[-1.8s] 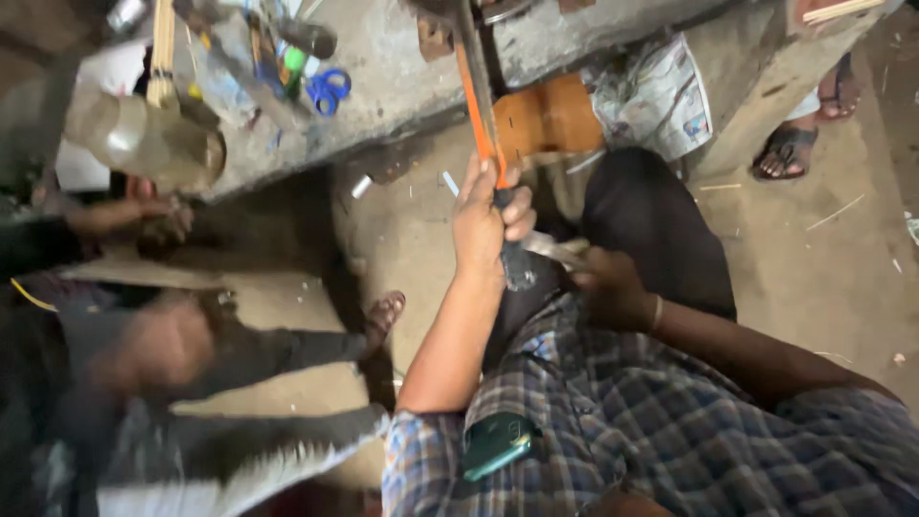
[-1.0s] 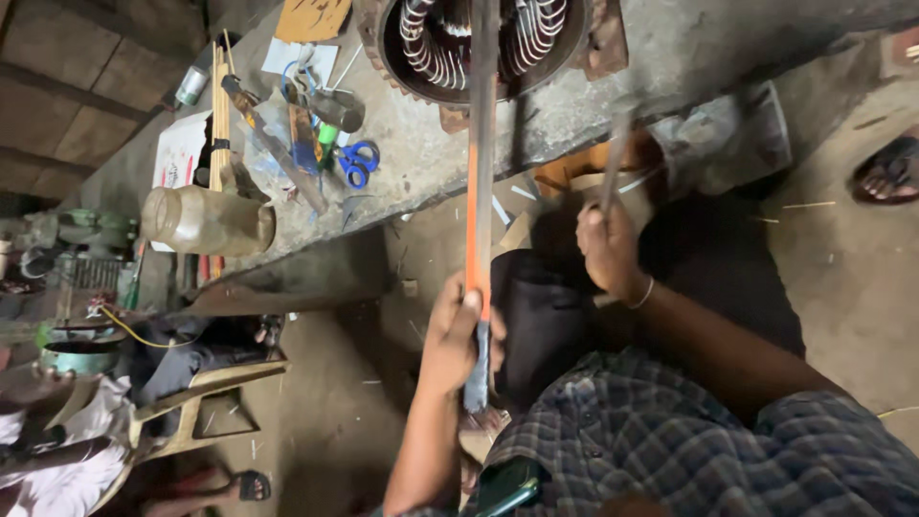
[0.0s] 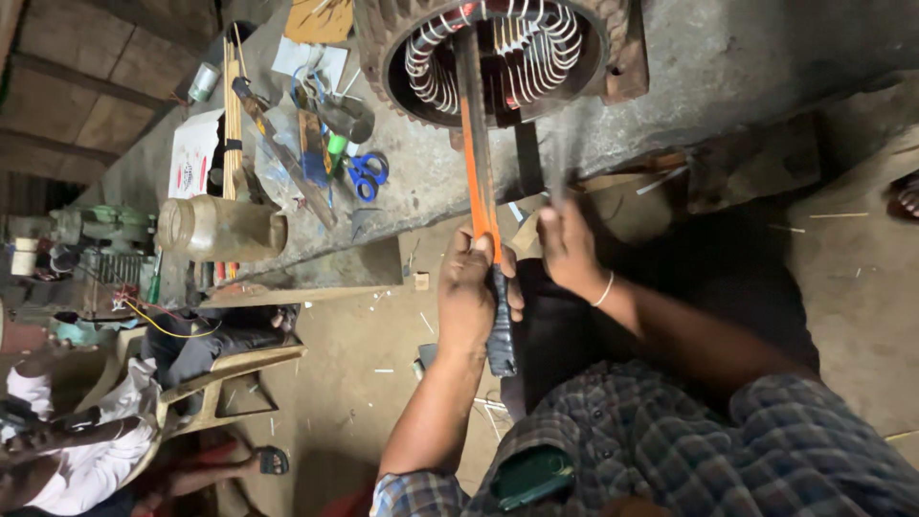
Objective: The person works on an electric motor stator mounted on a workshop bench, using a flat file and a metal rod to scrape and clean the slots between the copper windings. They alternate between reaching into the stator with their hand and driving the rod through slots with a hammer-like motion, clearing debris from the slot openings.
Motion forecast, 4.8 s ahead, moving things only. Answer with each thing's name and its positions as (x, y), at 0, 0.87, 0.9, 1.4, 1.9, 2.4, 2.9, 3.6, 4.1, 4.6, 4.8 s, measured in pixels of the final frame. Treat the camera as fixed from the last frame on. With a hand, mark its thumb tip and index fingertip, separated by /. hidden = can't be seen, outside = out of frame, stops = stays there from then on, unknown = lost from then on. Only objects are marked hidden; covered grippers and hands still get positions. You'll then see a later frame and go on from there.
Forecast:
hacksaw blade with orange holder and taped grip: (480, 187) (478, 177) (479, 178) (478, 179) (471, 191) (461, 217) (462, 229) (454, 229) (467, 239) (464, 222) (465, 223)
steel rod: (559, 180) (564, 199) (503, 173) (569, 177) (500, 162) (532, 170) (565, 178) (573, 147) (566, 170) (610, 180) (493, 164)
left hand: (482, 237)/(496, 241) (475, 216)/(487, 202) (475, 217)/(486, 203) (477, 219)/(487, 202) (474, 243)/(482, 232) (455, 291)/(460, 273) (462, 305)/(468, 289) (442, 308)/(451, 292) (463, 319)/(469, 301) (458, 300)/(467, 282) (459, 301)/(470, 281)
right hand: (551, 215)/(545, 207) (539, 221)/(531, 212) (532, 226)/(526, 216) (544, 215)/(540, 204) (534, 217)/(529, 207) (517, 225)/(518, 225) (564, 231)/(555, 230) (557, 209)/(553, 215) (566, 226)/(556, 223) (594, 220)/(585, 233) (538, 216)/(541, 212)

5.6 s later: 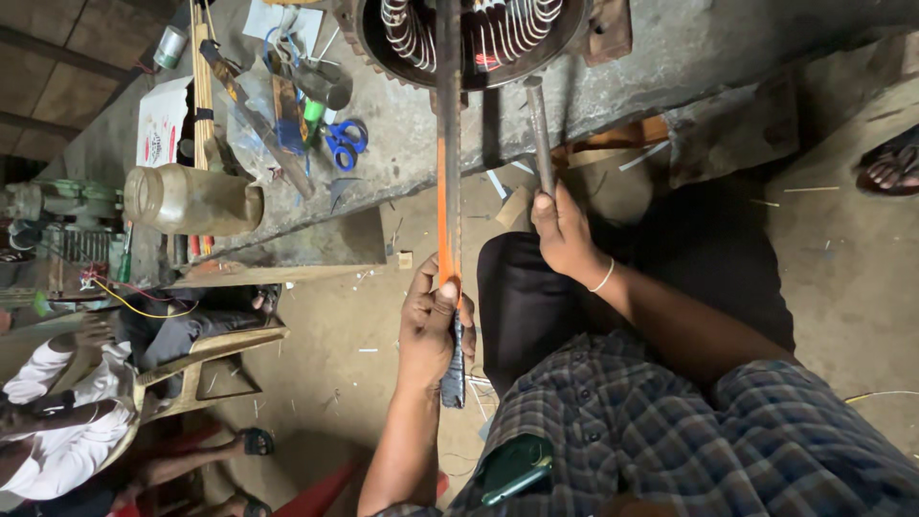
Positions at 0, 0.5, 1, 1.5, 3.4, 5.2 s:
hacksaw blade with orange holder and taped grip: (448, 198) (440, 180) (441, 146) (444, 115) (353, 258) hidden
steel rod: (541, 144) (617, 152) (531, 136) (549, 105) outside outside
left hand: (451, 283)/(452, 256) (441, 253)/(425, 219) (439, 208)/(422, 172) (438, 168)/(422, 137) (364, 341)/(358, 304) unknown
right hand: (540, 197)/(536, 196) (579, 190)/(563, 192) (523, 174)/(516, 172) (526, 171)/(526, 159) outside outside

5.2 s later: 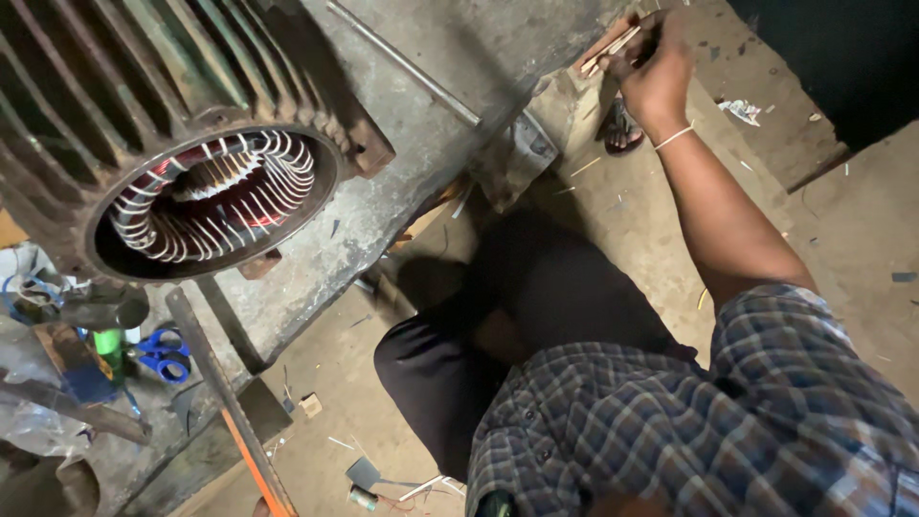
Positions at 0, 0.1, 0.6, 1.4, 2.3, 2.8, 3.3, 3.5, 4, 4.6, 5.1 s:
hacksaw blade with orange holder and taped grip: hidden hidden (277, 415) (274, 409) (278, 416) (310, 469) (296, 350) (293, 342) (291, 340) (283, 335) (285, 333)
steel rod: (404, 62) (404, 62) (404, 62) (404, 62) (404, 62) (404, 62) (433, 128) (443, 153) (407, 193) (282, 266) (320, 269)
thin wooden stick: (616, 50) (616, 48) (492, 168) (198, 217) hidden hidden hidden hidden hidden hidden hidden
right hand: (607, 63)/(643, 38) (621, 55)/(644, 32) (522, 159)/(514, 157) (230, 238)/(217, 226) (209, 229)/(186, 205) (389, 197)/(385, 173) unknown

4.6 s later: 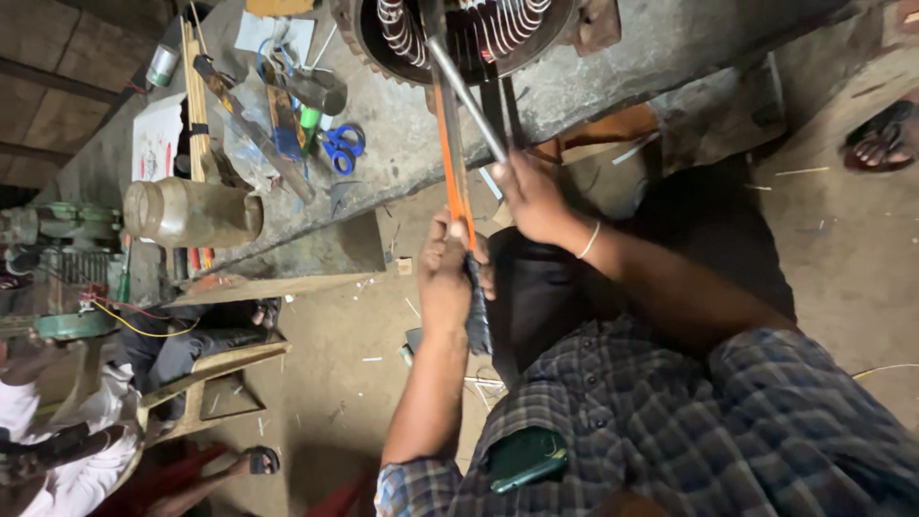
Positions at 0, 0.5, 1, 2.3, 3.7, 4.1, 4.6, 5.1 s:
hacksaw blade with orange holder and taped grip: (452, 155) (450, 160) (538, 210) (592, 174) (519, 227) (470, 138) (460, 116) (457, 109)
steel rod: (471, 105) (499, 122) (573, 164) (631, 116) (544, 151) (561, 149) (567, 128) (529, 115)
left hand: (457, 225)/(465, 212) (453, 242)/(462, 234) (528, 290)/(523, 274) (489, 15)/outside (530, 323)/(517, 308) (478, 214)/(486, 216) (471, 163)/(483, 169) (466, 160)/(477, 173)
right hand: (512, 176)/(508, 161) (508, 183)/(510, 180) (541, 231)/(536, 229) (581, 179)/(585, 183) (520, 237)/(516, 231) (558, 208)/(548, 204) (565, 186)/(553, 178) (525, 158)/(522, 152)

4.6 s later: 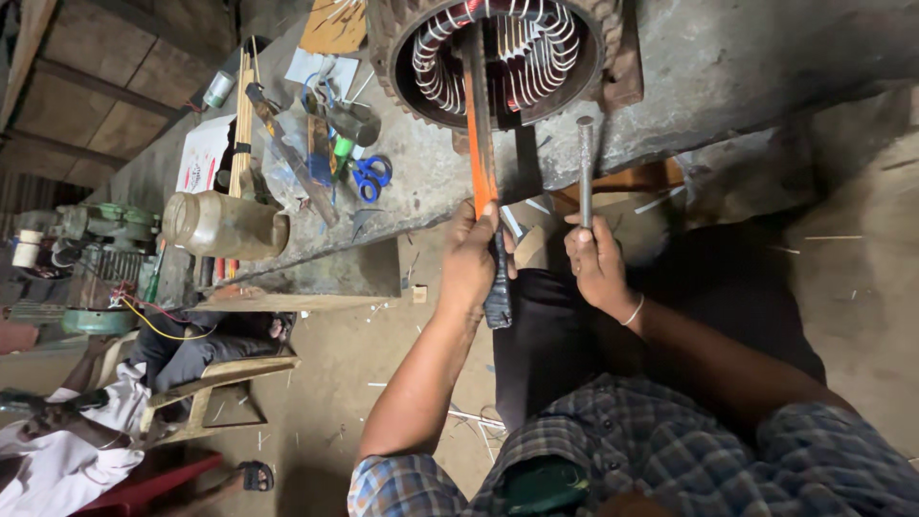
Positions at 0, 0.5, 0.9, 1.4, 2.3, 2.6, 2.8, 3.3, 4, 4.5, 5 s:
hacksaw blade with orange holder and taped grip: (482, 161) (480, 155) (476, 147) (471, 181) (485, 175) (472, 172) (471, 173) (478, 156) (472, 161) (469, 180) (467, 199)
steel rod: (586, 178) (550, 164) (502, 140) (561, 167) (574, 158) (569, 161) (599, 182) (496, 147) (494, 151) (524, 168) (551, 167)
left hand: (489, 205)/(500, 212) (484, 202)/(494, 215) (480, 190)/(489, 199) (479, 245)/(485, 247) (483, 229)/(492, 233) (475, 222)/(485, 227) (475, 221)/(484, 226) (480, 201)/(490, 206) (475, 206)/(484, 212) (469, 229)/(478, 234) (465, 260)/(476, 265)
right hand: (580, 233)/(569, 224) (543, 204)/(541, 197) (534, 205)/(531, 199) (555, 222)/(548, 232) (546, 216)/(539, 221) (545, 220)/(535, 225) (542, 221)/(536, 216) (531, 212)/(515, 215) (517, 234)/(519, 218) (522, 213)/(522, 208) (532, 202)/(523, 214)

